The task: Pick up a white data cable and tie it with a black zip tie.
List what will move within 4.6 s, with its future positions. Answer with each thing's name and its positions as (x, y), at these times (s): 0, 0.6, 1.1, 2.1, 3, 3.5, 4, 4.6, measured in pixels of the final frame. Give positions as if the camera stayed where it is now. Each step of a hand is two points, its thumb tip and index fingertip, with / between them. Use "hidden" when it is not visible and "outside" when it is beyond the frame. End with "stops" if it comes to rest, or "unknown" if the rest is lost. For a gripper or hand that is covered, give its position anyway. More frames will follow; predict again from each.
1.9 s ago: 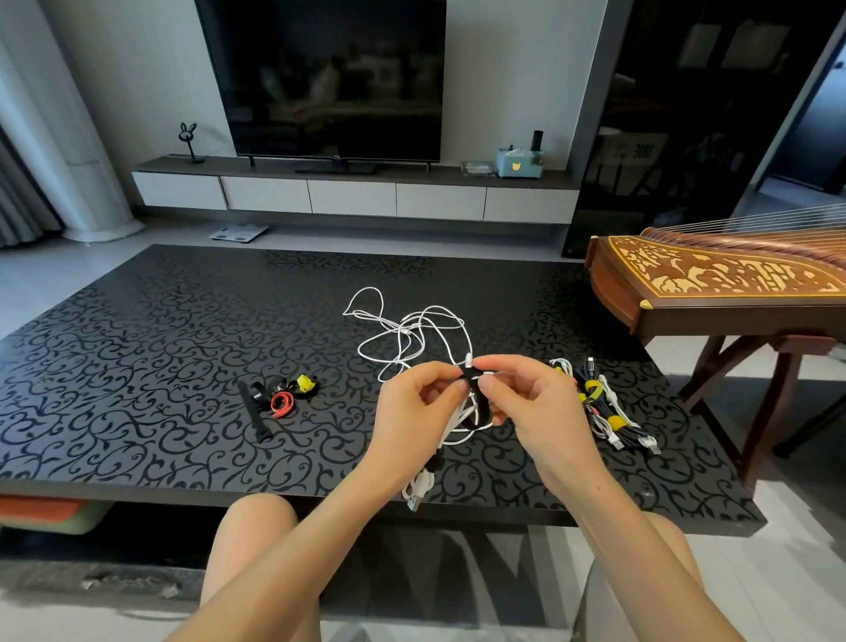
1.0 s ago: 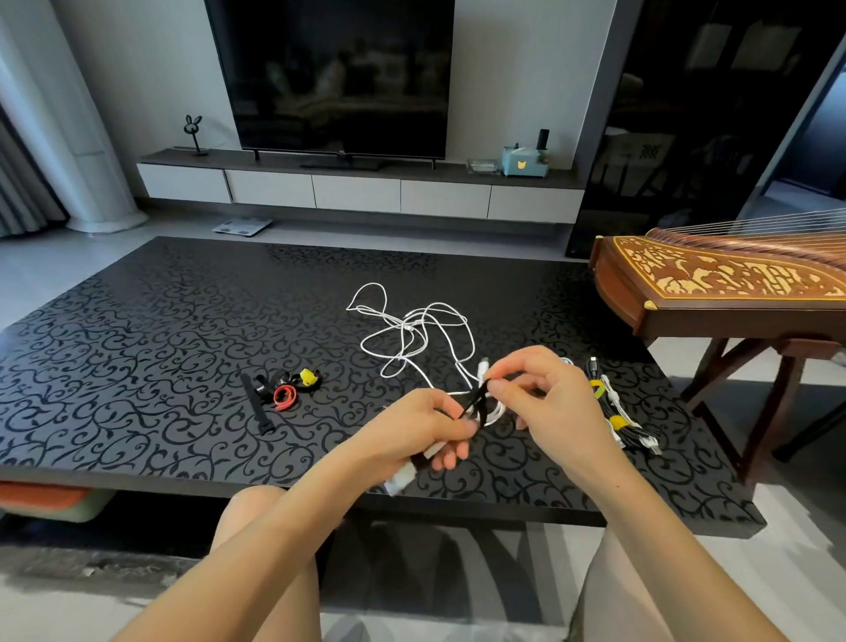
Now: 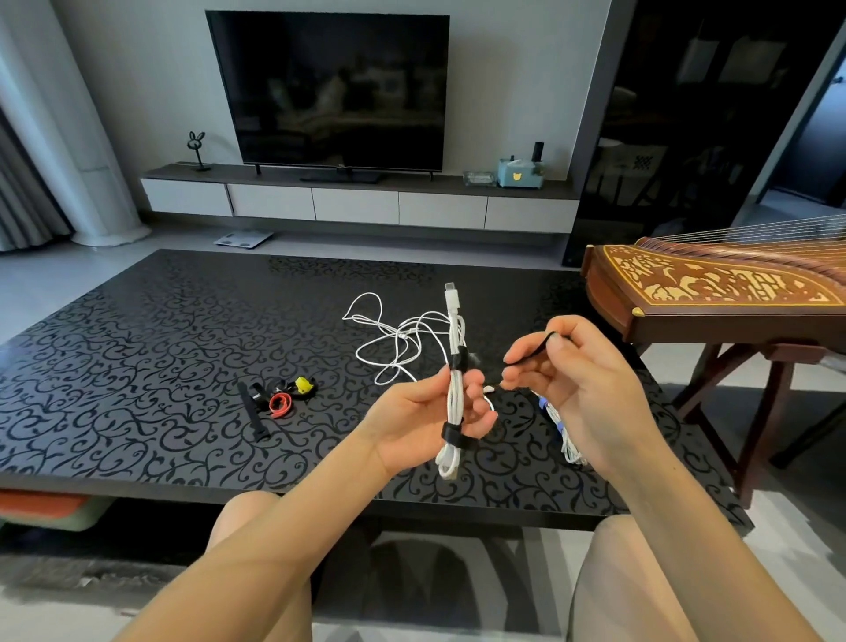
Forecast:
short white data cable: (455, 390) (489, 364) (497, 348) (540, 326) (563, 377) (537, 410) (527, 389) (549, 442)
black strap tie: (500, 360) (519, 343) (505, 349) (519, 343) (533, 379) (514, 372) (506, 393) (516, 412)
left hand: (476, 375)/(503, 388) (493, 356)/(495, 379) (489, 353)/(492, 366) (505, 327)/(501, 346) (520, 363)/(503, 400) (509, 395)/(505, 438) (502, 377)/(498, 411) (520, 418)/(496, 424)
right hand: (548, 336)/(541, 341) (562, 321)/(558, 325) (510, 356)/(502, 368) (515, 356)/(528, 382) (515, 386)/(501, 391) (499, 369)/(483, 303) (521, 419)/(511, 417) (516, 392)/(520, 425)

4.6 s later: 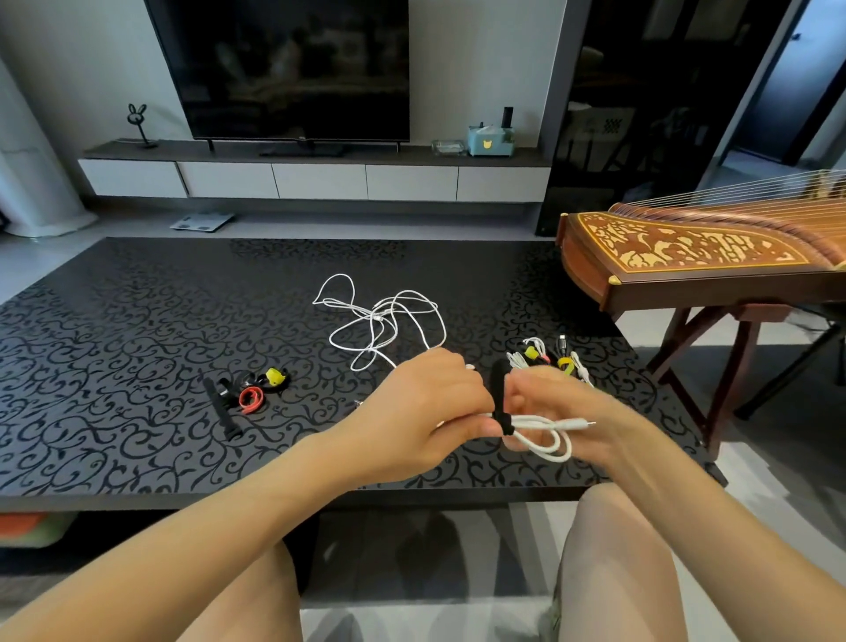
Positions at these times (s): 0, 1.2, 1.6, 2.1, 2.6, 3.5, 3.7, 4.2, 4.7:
short white data cable: (535, 429) hidden (500, 402) (494, 407) (499, 407) (490, 415) (499, 413) (523, 393) (512, 406)
black strap tie: (500, 400) (498, 418) (501, 425) (505, 432) (514, 420) (489, 434) (498, 423) (507, 417) (513, 412)
left hand: (505, 407)/(479, 412) (497, 400)/(477, 433) (442, 323)/(463, 351) (469, 385)/(461, 355) (471, 351)/(482, 344) (497, 361)/(475, 341) (505, 360)/(480, 344) (495, 373)/(498, 380) (535, 361)/(540, 367)
right hand: (499, 381)/(504, 413) (478, 421)/(524, 431) (505, 414)/(519, 452) (499, 413)/(507, 453) (480, 404)/(482, 424) (488, 410)/(471, 423) (496, 405)/(488, 425) (512, 389)/(535, 404) (565, 358)/(574, 384)

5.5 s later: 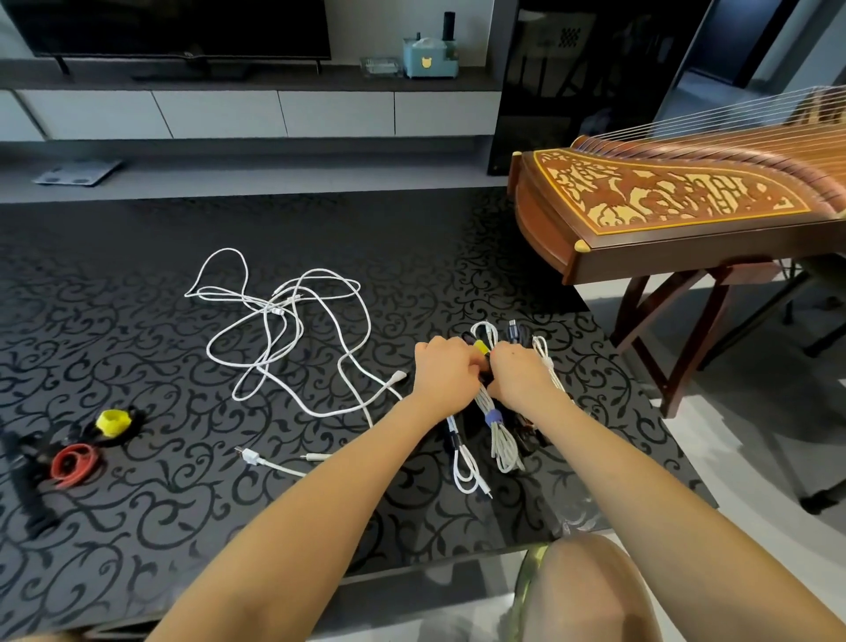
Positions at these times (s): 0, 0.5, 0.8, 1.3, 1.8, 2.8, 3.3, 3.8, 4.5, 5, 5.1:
thick white data cable: (304, 324) (304, 324) (304, 324) (304, 324) (269, 340) (233, 79) outside outside (189, 198) (130, 328) (114, 353)
left hand: (466, 359)/(486, 363) (447, 351)/(466, 355) (389, 354)/(407, 351) (132, 441)/(147, 431) (151, 452)/(155, 438) outside unknown
right hand: (502, 372)/(501, 363) (503, 374)/(498, 379) (485, 362)/(505, 365) (237, 403)/(255, 410) (214, 420)/(217, 421) (177, 143)/outside outside outside (200, 304)/(153, 332) (138, 465)/(140, 444) (218, 477)/(217, 485)

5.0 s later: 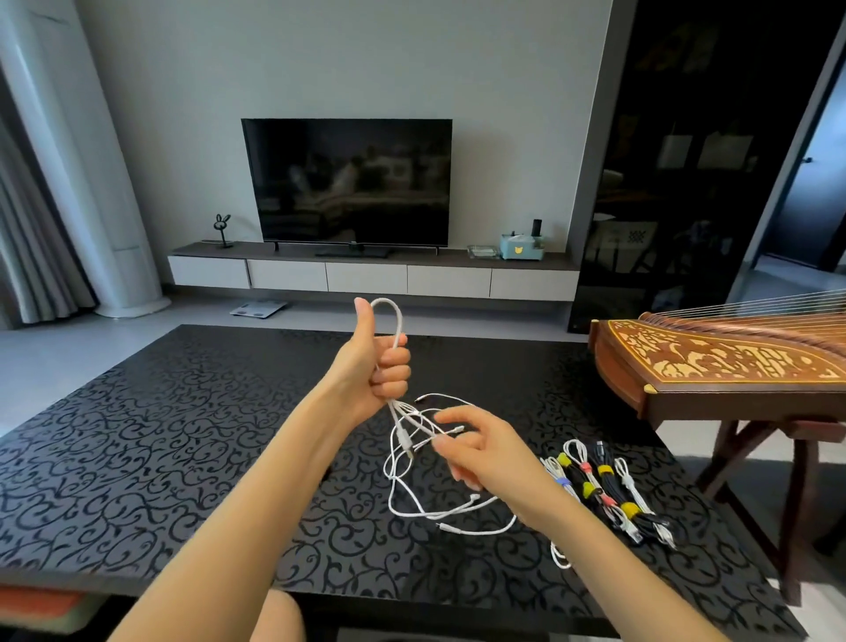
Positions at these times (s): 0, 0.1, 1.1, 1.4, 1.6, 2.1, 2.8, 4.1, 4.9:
thick white data cable: (400, 390) (389, 402) (394, 408) (404, 421) (401, 395) (365, 346) (219, 282) (370, 400) (411, 432)
thin white data cable: (423, 457) (423, 457) (423, 457) (423, 457) (423, 457) (403, 419) (439, 408) (416, 417) (416, 417)
left hand: (363, 296)/(399, 346) (339, 288)/(366, 337) (418, 418)/(426, 394) (434, 401)/(427, 419) (418, 366)/(423, 388) (344, 293)/(357, 310) (178, 224)/(202, 243) (400, 341)/(404, 387) (438, 392)/(459, 427)
right hand: (433, 436)/(430, 430) (450, 457)/(446, 464) (392, 352)/(408, 357) (379, 358)/(395, 360) (405, 324)/(397, 327) (372, 446)/(364, 430) (468, 377)/(484, 384) (401, 365)/(413, 365) (422, 359)/(430, 378)

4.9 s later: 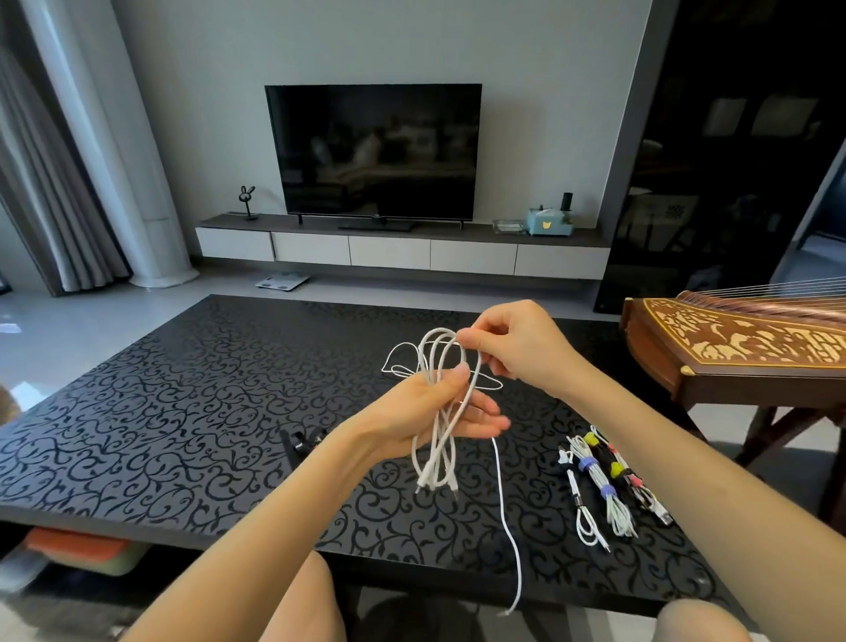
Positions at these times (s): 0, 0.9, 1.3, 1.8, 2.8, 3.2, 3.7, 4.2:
thick white data cable: (443, 404) (420, 461) (333, 522) (229, 470) (352, 439) (376, 467) (461, 457) (455, 461)
black strap tie: (290, 450) (290, 450) (290, 450) (285, 451) (372, 452) (448, 419) (507, 447) (495, 455)
left hand: (472, 365)/(494, 400) (447, 445)/(435, 485) (366, 473)/(363, 506) (230, 429)/(245, 447) (358, 416)/(362, 428) (438, 413)/(430, 439) (494, 437)/(480, 451) (490, 442)/(472, 461)
right hand: (456, 330)/(464, 350) (412, 427)/(430, 452) (337, 450)/(346, 470) (296, 467)/(309, 466) (385, 482)/(377, 492) (463, 461)/(453, 434) (506, 420)/(498, 395) (496, 438)/(486, 432)

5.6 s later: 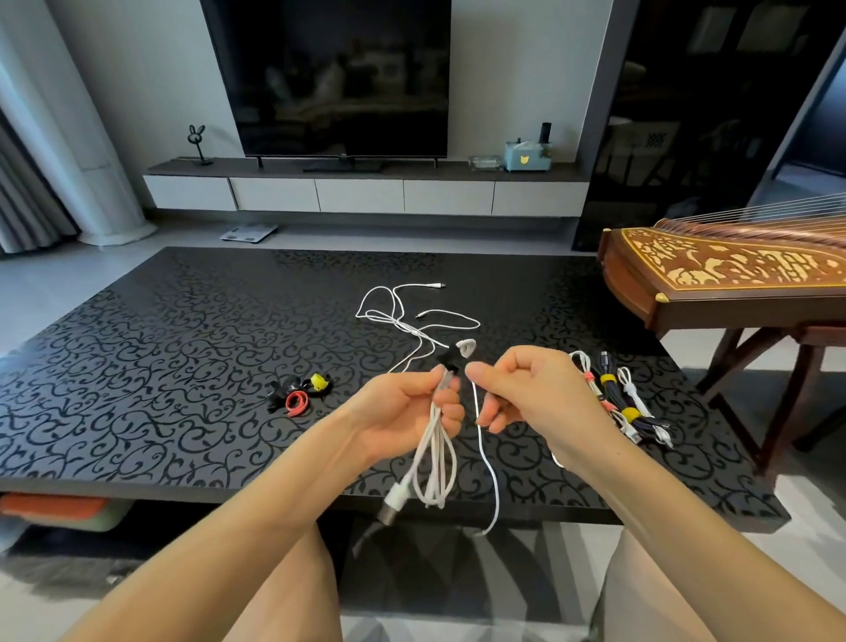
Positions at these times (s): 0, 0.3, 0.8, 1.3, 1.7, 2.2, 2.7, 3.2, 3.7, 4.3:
thick white data cable: (434, 437) (418, 442) (434, 377) (473, 377) (430, 452) (426, 453) (440, 451) (376, 402) (514, 461) (431, 507)
black strap tie: (453, 360) (472, 384) (467, 388) (485, 410) (473, 410) (485, 410) (490, 420) (476, 415) (497, 440) (483, 444)
left hand: (450, 372)/(458, 383) (446, 379)/(443, 397) (440, 378)/(446, 364) (466, 377)/(459, 387) (445, 392)/(448, 396) (467, 389)/(468, 419) (477, 388)/(468, 416) (470, 371)/(457, 393) (496, 436)/(487, 468) (472, 437)/(481, 445)
right hand: (464, 367)/(487, 387) (474, 399)/(463, 403) (472, 404)/(456, 415) (480, 420)/(467, 413) (477, 426)/(447, 411) (487, 423)/(458, 413) (486, 434)/(477, 447) (465, 453)/(449, 448) (479, 412)/(495, 412) (485, 445)/(479, 449)

